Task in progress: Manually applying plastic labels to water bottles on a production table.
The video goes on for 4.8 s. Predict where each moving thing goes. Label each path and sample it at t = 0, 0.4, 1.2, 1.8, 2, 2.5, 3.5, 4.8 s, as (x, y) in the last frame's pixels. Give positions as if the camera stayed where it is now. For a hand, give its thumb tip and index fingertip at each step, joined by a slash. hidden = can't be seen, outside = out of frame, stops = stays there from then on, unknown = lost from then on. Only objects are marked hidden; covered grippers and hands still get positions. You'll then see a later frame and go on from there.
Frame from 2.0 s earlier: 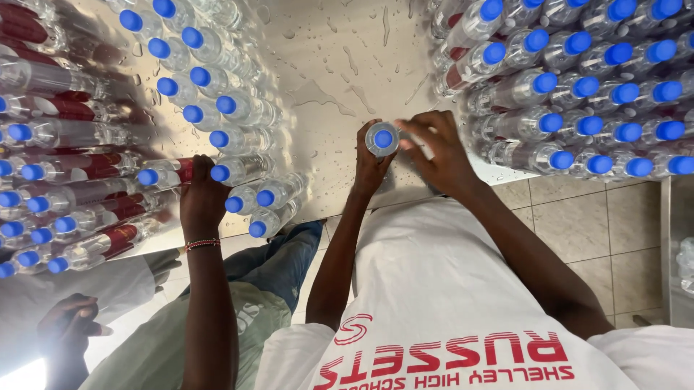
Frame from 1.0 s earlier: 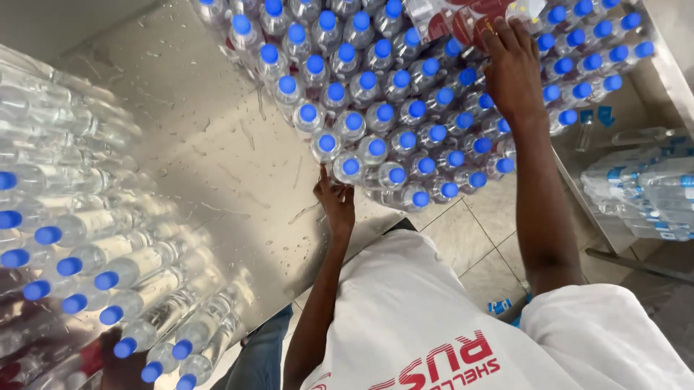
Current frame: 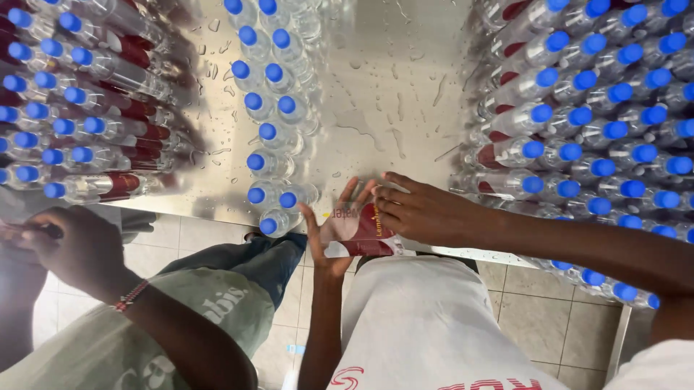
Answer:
blue-capped water bottle: hidden hidden (366, 46) (419, 182) (420, 182) (423, 184) (412, 183) (490, 207)
maroon and clear label sleeve: (359, 230) (366, 197) (354, 200) (403, 165) (415, 182) (423, 186) (411, 185) (477, 202)
left hand: (300, 201)/(359, 175) (358, 198)/(362, 186) (344, 196)/(345, 186) (413, 179)/(392, 148) (429, 196)/(413, 165) (439, 204)/(430, 162) (423, 194)/(413, 163) (472, 217)/(460, 180)
right hand: (394, 219)/(384, 213) (397, 173)/(387, 170) (353, 56)/(370, 13) (407, 199)/(425, 156) (409, 197)/(431, 155) (436, 207)/(470, 163) (432, 190)/(446, 160) outside

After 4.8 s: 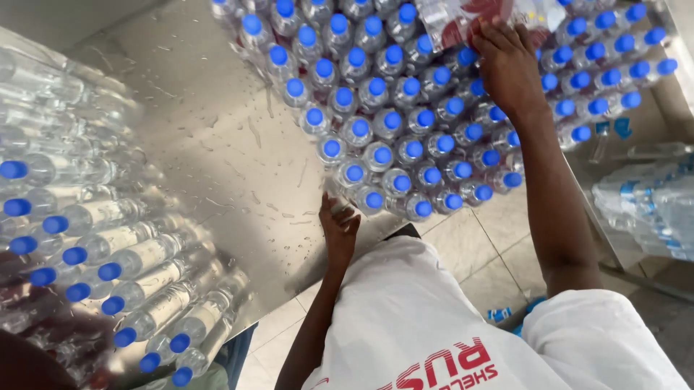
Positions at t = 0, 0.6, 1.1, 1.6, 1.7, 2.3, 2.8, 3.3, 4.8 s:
blue-capped water bottle: hidden hidden hidden hidden (166, 188) (271, 262) stops
maroon and clear label sleeve: (488, 17) (265, 254) (255, 316) (237, 314) (216, 310) (224, 247) (220, 259) (214, 246) (222, 245)
left hand: (356, 217)/(325, 195) (263, 268)/(275, 235) (257, 316)/(272, 297) (252, 309)/(239, 296) (228, 304)/(218, 293) (247, 247)/(226, 238) (247, 256)/(218, 251) (247, 248)/(221, 242) (235, 259)/(210, 247)
right hand: (492, 62)/(473, 38) (320, 271)/(300, 277) (105, 136)/(102, 126) unknown

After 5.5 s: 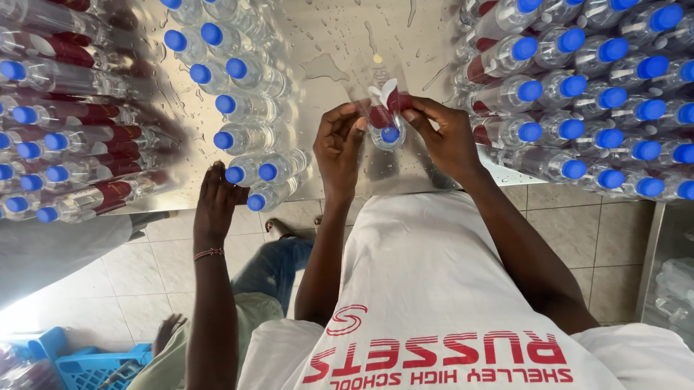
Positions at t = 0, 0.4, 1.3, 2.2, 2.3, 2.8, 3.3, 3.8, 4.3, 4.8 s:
blue-capped water bottle: (388, 136) (388, 136) (385, 135) (416, 143) (443, 163) (498, 165) (503, 170) (501, 164) stops
blue-capped water bottle: (286, 166) (286, 166) (286, 166) (286, 166) (286, 166) (286, 166) (286, 166) (286, 166) (316, 159) (384, 148)
maroon and clear label sleeve: (383, 100) (394, 144) (387, 137) (436, 141) (464, 157) hidden hidden hidden hidden hidden
maroon and clear label sleeve: hidden hidden hidden hidden hidden outside outside (311, 192) (282, 206) (326, 169)
left hand: (359, 123)/(351, 107) (373, 144)/(371, 120) (381, 141)/(373, 117) (429, 157)/(427, 137) (470, 179)/(469, 159) (531, 177)/(557, 165) (488, 164)/(518, 154) (300, 203)/(292, 184) (276, 206)/(272, 185) (334, 174)/(327, 164)
right hand: (408, 111)/(396, 99) (413, 142)/(398, 123) (381, 151)/(390, 114) (490, 182)/(487, 165) (614, 148)/(628, 130) outside outside (336, 165)/(322, 131) (311, 178)/(311, 140) (370, 159)/(370, 126)

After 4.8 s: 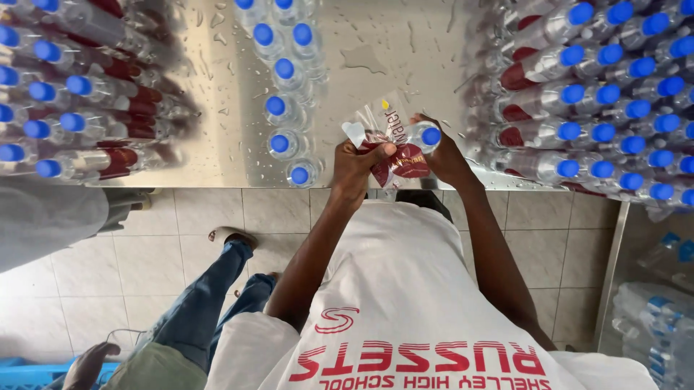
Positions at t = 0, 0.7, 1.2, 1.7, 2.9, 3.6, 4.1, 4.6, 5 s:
maroon and clear label sleeve: (388, 143) (410, 141) (427, 134) (437, 144) (441, 137) (424, 139) (425, 140) (430, 137) (423, 138)
left hand: (397, 147)/(387, 139) (397, 125)/(388, 117) (435, 109)/(414, 105) (374, 116)/(400, 116) (416, 125)/(417, 112) (401, 146)/(409, 126) (395, 148)/(406, 124) (410, 135)/(413, 112) (405, 136)/(411, 116)
right hand: (413, 146)/(417, 114) (440, 157)/(451, 126) (470, 146)/(472, 117) (461, 144)/(472, 130) (459, 133)/(456, 121) (429, 152)/(439, 102) (401, 151)/(431, 116) (399, 151)/(437, 114) (399, 145)/(424, 115)

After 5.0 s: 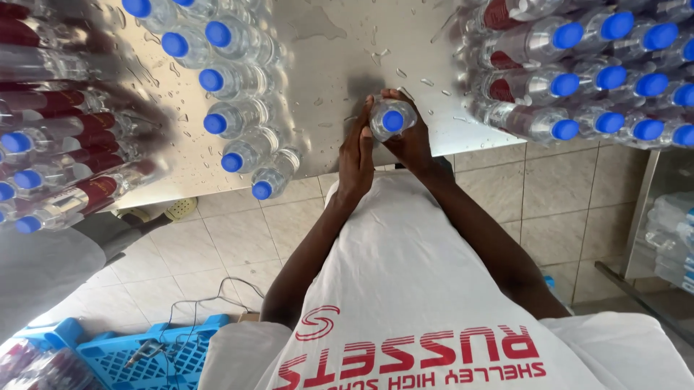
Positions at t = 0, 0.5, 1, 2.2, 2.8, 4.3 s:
blue-capped water bottle: (390, 120) (389, 120) (389, 120) (405, 115) (476, 156) outside
maroon and clear label sleeve: (391, 121) (389, 120) (389, 120) (404, 118) (469, 152) outside
left hand: (366, 128)/(371, 100) (367, 130)/(369, 101) (367, 129)/(369, 100) (421, 147)/(394, 90) (470, 176)/(481, 135) outside
right hand: (369, 128)/(391, 90) (365, 132)/(387, 92) (365, 129)/(386, 92) (385, 126)/(406, 88) (454, 160)/(481, 140) outside

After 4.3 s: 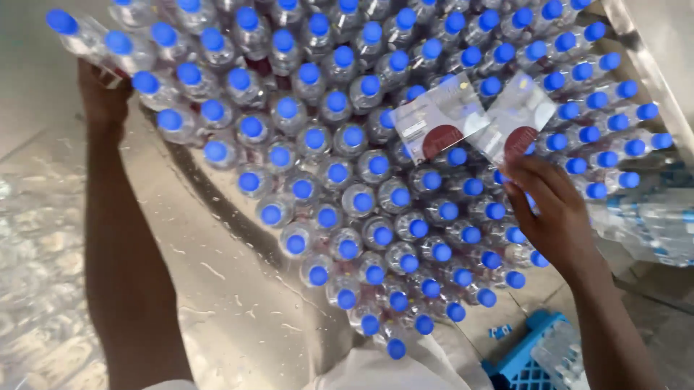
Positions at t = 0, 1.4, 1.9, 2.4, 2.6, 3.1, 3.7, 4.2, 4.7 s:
maroon and clear label sleeve: (513, 121) outside outside outside outside outside outside outside outside
left hand: (136, 81)/(107, 45) outside outside outside outside outside outside outside outside
right hand: (510, 186)/(503, 169) outside/(215, 382) outside/(182, 388) outside outside outside outside outside outside

